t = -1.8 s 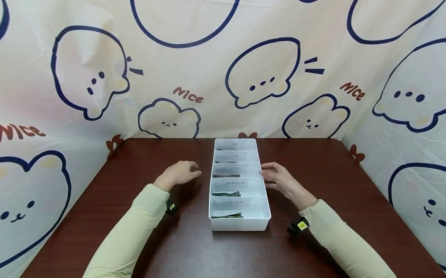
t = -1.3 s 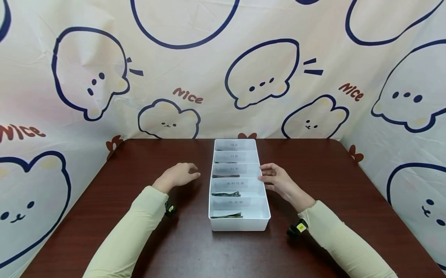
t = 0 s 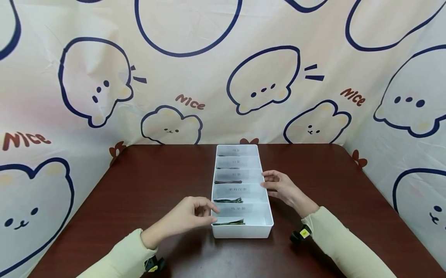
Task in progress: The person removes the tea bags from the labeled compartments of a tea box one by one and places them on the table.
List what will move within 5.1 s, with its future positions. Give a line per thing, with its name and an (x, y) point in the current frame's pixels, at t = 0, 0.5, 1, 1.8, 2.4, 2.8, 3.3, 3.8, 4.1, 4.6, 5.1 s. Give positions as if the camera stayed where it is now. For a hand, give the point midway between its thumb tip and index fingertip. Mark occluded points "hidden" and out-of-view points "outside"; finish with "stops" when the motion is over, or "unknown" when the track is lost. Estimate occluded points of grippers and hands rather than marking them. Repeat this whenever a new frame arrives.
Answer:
light green tea bag: hidden (229, 223) (230, 223) (228, 218) (200, 140) (198, 151) (203, 163) (203, 168) stops
left hand: (213, 216) (214, 227) (212, 227) (208, 214) (186, 132) (187, 144) (192, 158) (192, 162) (194, 164) stops

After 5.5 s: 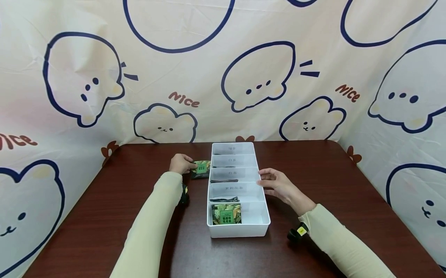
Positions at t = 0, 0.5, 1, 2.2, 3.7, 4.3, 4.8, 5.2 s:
light green tea bag: (226, 214) (226, 214) (226, 214) (226, 214) (226, 214) (227, 214) (229, 211) (227, 200)
left hand: (190, 165) (190, 165) (191, 153) (207, 207) (213, 206) (210, 205) (212, 205) (211, 191)

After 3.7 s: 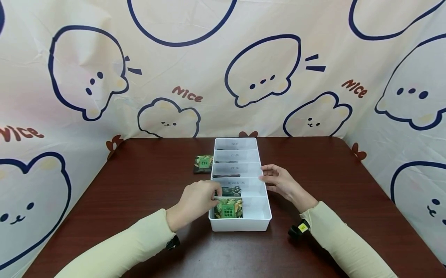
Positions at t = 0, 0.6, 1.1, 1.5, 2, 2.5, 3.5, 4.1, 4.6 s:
light green tea bag: (229, 208) (228, 207) (231, 205) (228, 194) (209, 158) (186, 136) (179, 154) (180, 162) (180, 163)
left hand: (215, 200) (213, 199) (214, 199) (213, 185) (197, 144) (175, 124) (168, 146) (170, 153) (170, 155)

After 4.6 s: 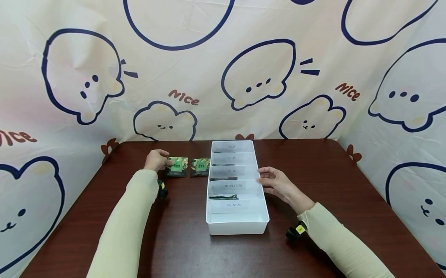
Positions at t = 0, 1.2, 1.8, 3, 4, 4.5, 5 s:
left hand: (167, 159) (169, 163) (169, 163) (184, 150) (209, 197) (209, 200) (207, 201)

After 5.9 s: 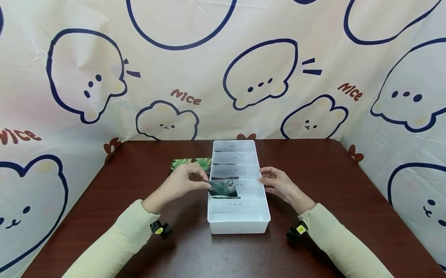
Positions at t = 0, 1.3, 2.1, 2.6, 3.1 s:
dark teal tea bag: (223, 188) (167, 141) (154, 153) (153, 162) (155, 166)
left hand: (205, 184) (154, 129) (141, 144) (142, 154) (145, 158)

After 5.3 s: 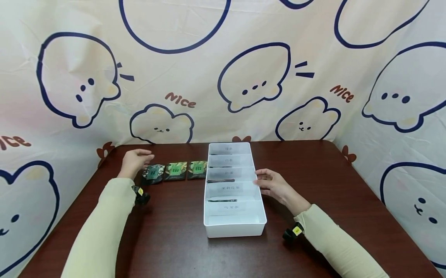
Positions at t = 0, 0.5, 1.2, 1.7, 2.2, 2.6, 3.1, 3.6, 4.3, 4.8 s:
dark teal tea bag: (223, 201) (223, 201) (223, 201) (224, 201) (222, 199) (222, 197) (203, 160) (187, 166) (193, 187) (193, 192)

